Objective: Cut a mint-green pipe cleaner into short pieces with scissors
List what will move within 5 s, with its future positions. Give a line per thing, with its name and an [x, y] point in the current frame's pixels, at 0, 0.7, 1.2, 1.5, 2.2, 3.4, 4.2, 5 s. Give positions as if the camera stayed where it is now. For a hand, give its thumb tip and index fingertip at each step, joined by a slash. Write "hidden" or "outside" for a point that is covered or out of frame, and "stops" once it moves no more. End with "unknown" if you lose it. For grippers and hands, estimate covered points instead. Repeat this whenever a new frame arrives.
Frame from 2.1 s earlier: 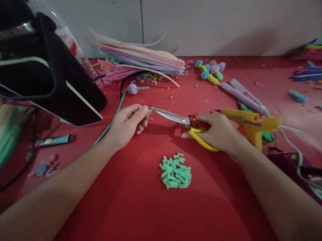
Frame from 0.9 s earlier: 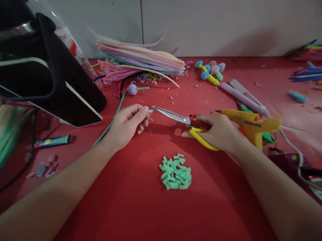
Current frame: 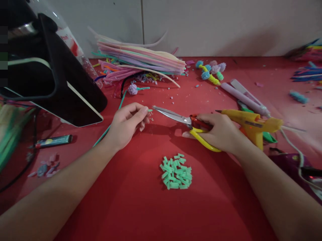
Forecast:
short mint-green pipe cleaner piece: [150, 110] [152, 110] [146, 101] [129, 116] hidden hidden hidden hidden
short mint-green pipe cleaner piece: hidden hidden hidden hidden [126, 118] [153, 114] [150, 110] [149, 109]
left hand: [149, 109]/[147, 116] [149, 110]/[149, 116] [143, 101]/[140, 112] [124, 112]/[126, 116] [134, 124]/[135, 126] [155, 116]/[151, 114] [147, 109]/[148, 118] [147, 109]/[148, 117]

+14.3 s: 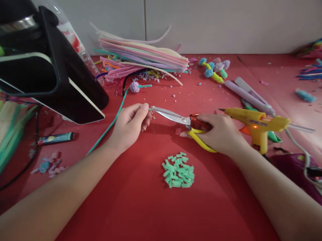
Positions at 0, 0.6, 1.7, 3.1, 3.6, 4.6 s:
left hand: [147, 105]/[149, 120] [148, 105]/[150, 118] [148, 106]/[149, 117] [149, 108]/[149, 116] [148, 108]/[148, 116] [151, 111]/[151, 117]

